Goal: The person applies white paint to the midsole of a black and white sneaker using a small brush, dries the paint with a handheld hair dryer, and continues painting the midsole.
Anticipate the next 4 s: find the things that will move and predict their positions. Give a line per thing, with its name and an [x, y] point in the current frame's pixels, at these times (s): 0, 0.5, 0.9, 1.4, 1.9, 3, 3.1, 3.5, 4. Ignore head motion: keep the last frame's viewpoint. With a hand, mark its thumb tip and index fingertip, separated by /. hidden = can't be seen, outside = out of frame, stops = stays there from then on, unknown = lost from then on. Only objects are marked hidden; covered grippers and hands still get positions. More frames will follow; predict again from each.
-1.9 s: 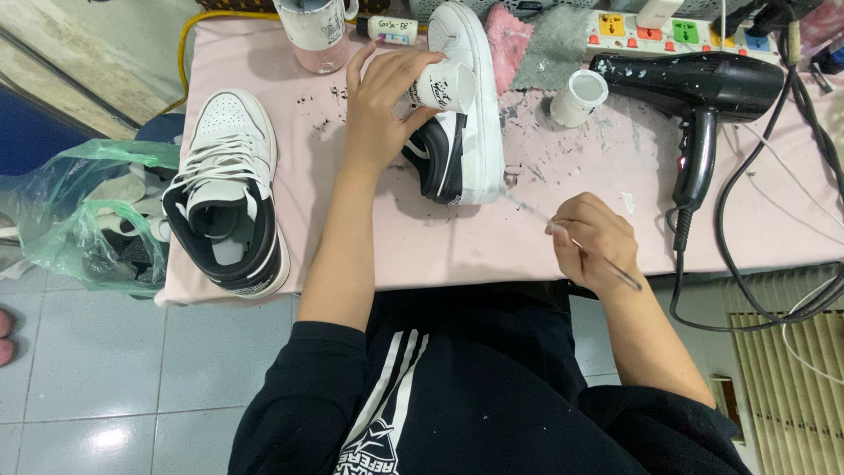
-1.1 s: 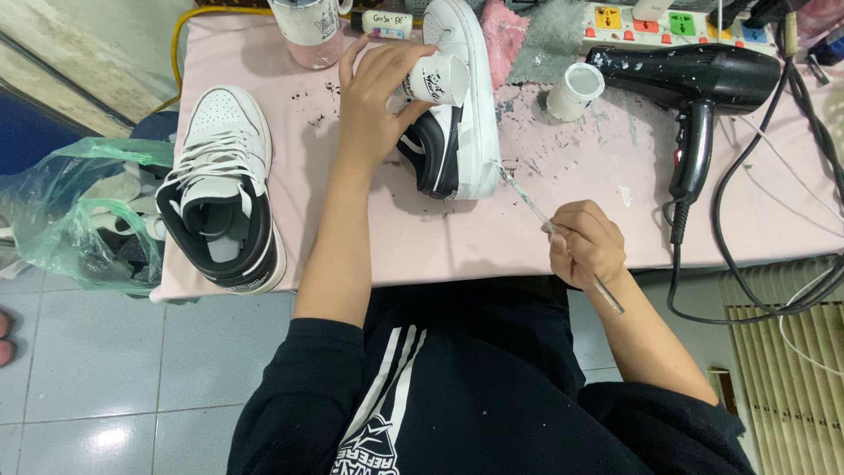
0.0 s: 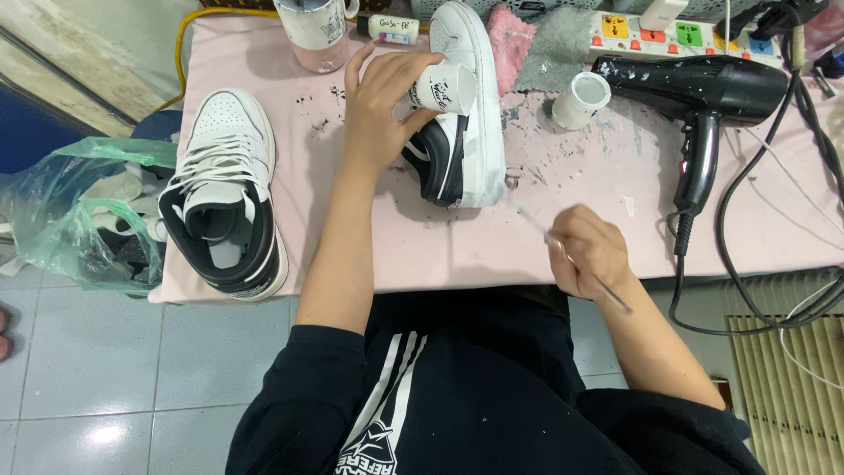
thin paintbrush: [567, 253] [560, 211] [556, 195] [525, 261] [557, 230] [566, 232] [568, 245] [571, 188] [542, 213]
right hand: [551, 228]/[564, 240] [541, 186]/[556, 195] [547, 179]/[552, 188] [516, 243]/[529, 255] [543, 209]/[554, 217] [550, 210]/[566, 221] [552, 222]/[565, 235] [548, 164]/[564, 168] [535, 195]/[545, 209]

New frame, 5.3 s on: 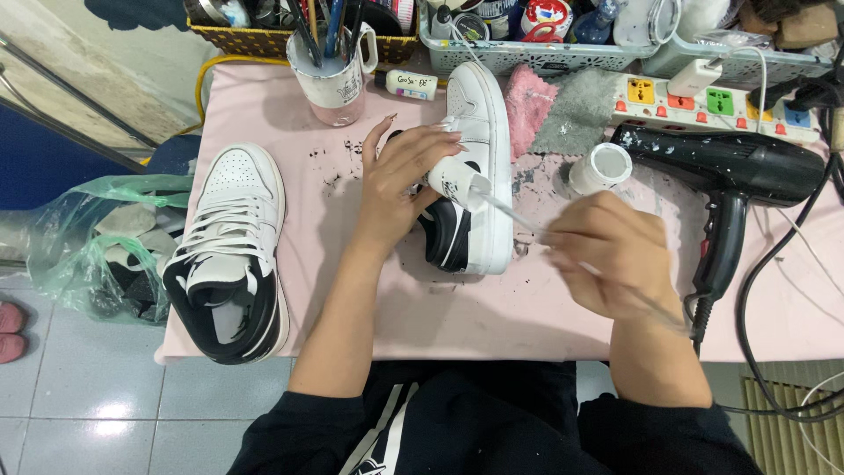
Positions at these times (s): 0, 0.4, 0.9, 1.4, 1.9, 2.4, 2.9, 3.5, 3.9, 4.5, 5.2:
thin paintbrush: [580, 261] [575, 268] [639, 256] [692, 194] [721, 206] [643, 180] [608, 183] [615, 235] [631, 225] [627, 239] [618, 304]
cut-open white paint tube: [456, 181] [463, 187] [460, 184] [459, 172] [456, 166] [451, 166] [454, 164] [452, 164] [453, 160] [448, 161] [445, 159]
left hand: [451, 185]/[458, 149] [448, 179]/[462, 151] [448, 176]/[458, 146] [454, 183]/[451, 140] [457, 188]/[451, 139] [456, 188]/[449, 139] [452, 189]/[447, 137] stops
right hand: [546, 238]/[558, 239] [559, 256]/[576, 258] [608, 224]/[622, 236] [719, 180]/[704, 196] [697, 212]/[696, 214] [575, 178]/[589, 185] [574, 180]/[584, 189] [590, 212]/[601, 223] [617, 206]/[619, 223] [588, 212]/[600, 221] [583, 271]/[597, 282]

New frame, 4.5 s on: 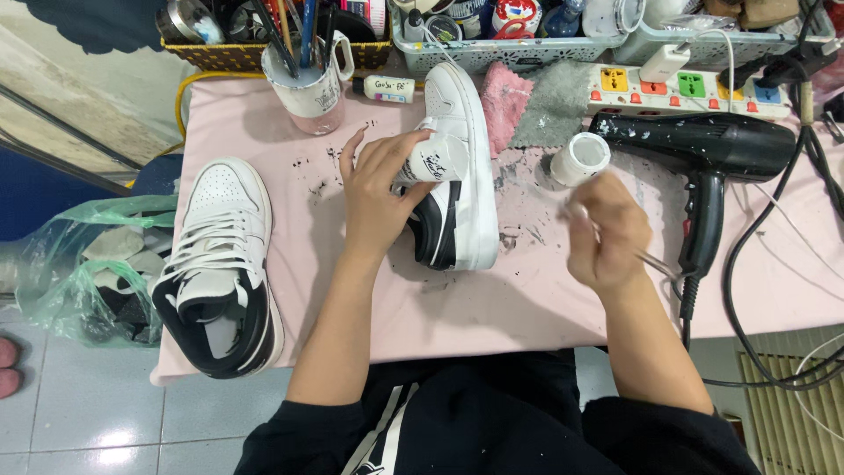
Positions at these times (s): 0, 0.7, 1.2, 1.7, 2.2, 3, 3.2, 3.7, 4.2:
thin paintbrush: [596, 227] [570, 279] [525, 182] [545, 195] stops
cut-open white paint tube: [431, 161] [427, 158] [426, 154] [417, 144] stops
black hair dryer: [707, 149] [707, 149] [707, 149] [714, 148] [711, 97] [657, 91] [693, 119] [647, 276] [623, 346]
left hand: [439, 184]/[426, 136] [441, 183]/[424, 134] [441, 180]/[423, 132] [434, 167]/[407, 123] stops
right hand: [570, 203]/[582, 211] [570, 260]/[583, 270] [551, 210]/[541, 184] [690, 215]/[712, 217] [745, 199]/[791, 178] [708, 177]/[754, 146] [710, 207]/[751, 190] [706, 282]/[724, 285] [690, 334]/[701, 335]

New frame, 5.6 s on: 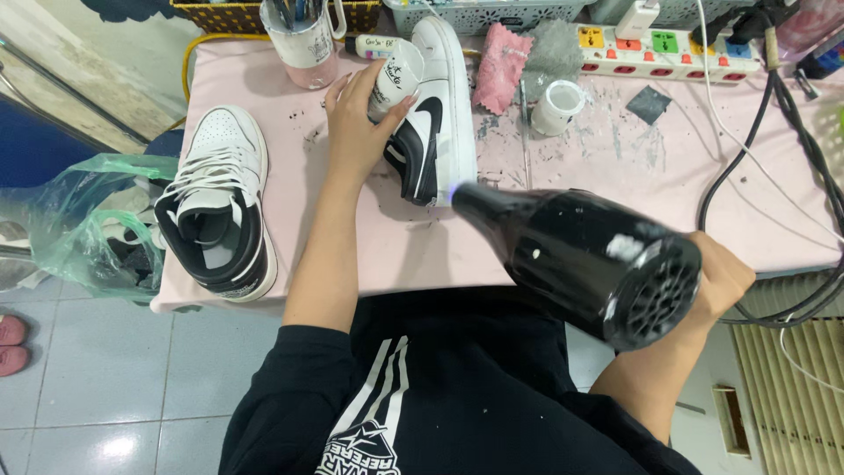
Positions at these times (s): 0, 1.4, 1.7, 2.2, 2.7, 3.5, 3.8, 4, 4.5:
black hair dryer: [593, 261] outside outside outside outside [619, 54] [625, 80] [642, 47] outside
right hand: [650, 259]/[671, 264] [692, 23]/outside [675, 19]/outside [669, 25]/outside [695, 6]/outside [655, 99]/[679, 58] [663, 126]/[689, 87] [667, 94]/[705, 63] [692, 63]/[729, 18]

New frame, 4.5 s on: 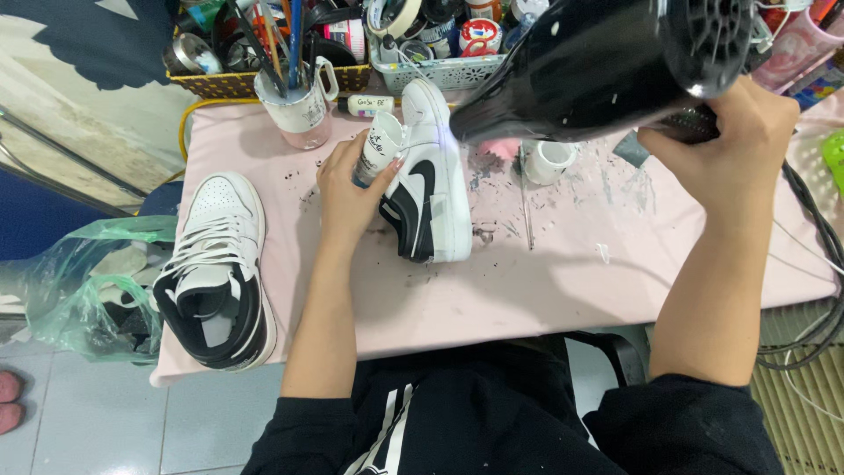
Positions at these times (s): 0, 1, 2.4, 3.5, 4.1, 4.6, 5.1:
thin paintbrush: [526, 194] [526, 194] [518, 172] [464, 182] [395, 176] [380, 118] [433, 123]
cut-open white paint tube: [380, 146] [378, 147] [391, 166] [386, 176] [386, 174] [387, 165] [388, 158]
black hair dryer: [620, 63] [630, 52] [624, 127] stops
left hand: [398, 165]/[373, 134] [396, 164]/[371, 132] [393, 177]/[383, 136] [388, 176]/[377, 138] [390, 182]/[381, 137] [388, 181]/[377, 133] [393, 170]/[374, 130]
right hand: [656, 126]/[684, 91] [640, 117]/[667, 112] [518, 210]/[534, 176] [565, 222]/[599, 210] [394, 182]/[402, 175] [542, 154]/[564, 157] [591, 150]/[612, 156]

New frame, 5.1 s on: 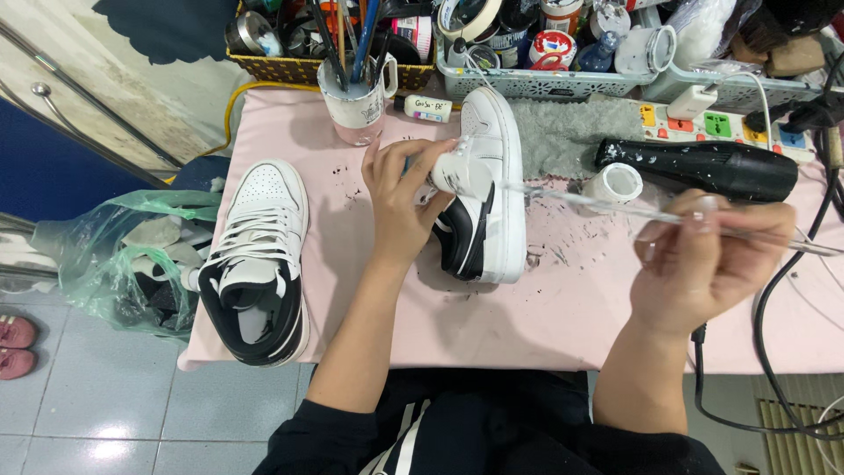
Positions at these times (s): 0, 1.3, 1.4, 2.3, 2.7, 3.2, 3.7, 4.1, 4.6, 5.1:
thin paintbrush: [673, 219] [618, 283] [633, 265] [600, 321] [599, 300] [591, 255] [623, 285] [586, 317] [573, 340] [590, 331]
cut-open white paint tube: [459, 175] [433, 158] stops
left hand: [461, 188]/[450, 145] [452, 173]/[426, 160] [452, 173]/[426, 158] [455, 172]/[429, 159] [455, 169]/[430, 153] [454, 172]/[430, 154] [455, 170]/[429, 155] [453, 169]/[430, 153] [453, 173]/[431, 157] [451, 175]/[429, 160]
right hand: [702, 206]/[724, 216] [607, 251]/[625, 262] [618, 235]/[632, 241] [594, 283]/[602, 304] [597, 273]/[591, 292] [587, 237]/[594, 253] [622, 256]/[609, 280] [589, 302]/[576, 314] [584, 320]/[564, 332] [601, 309]/[576, 321]

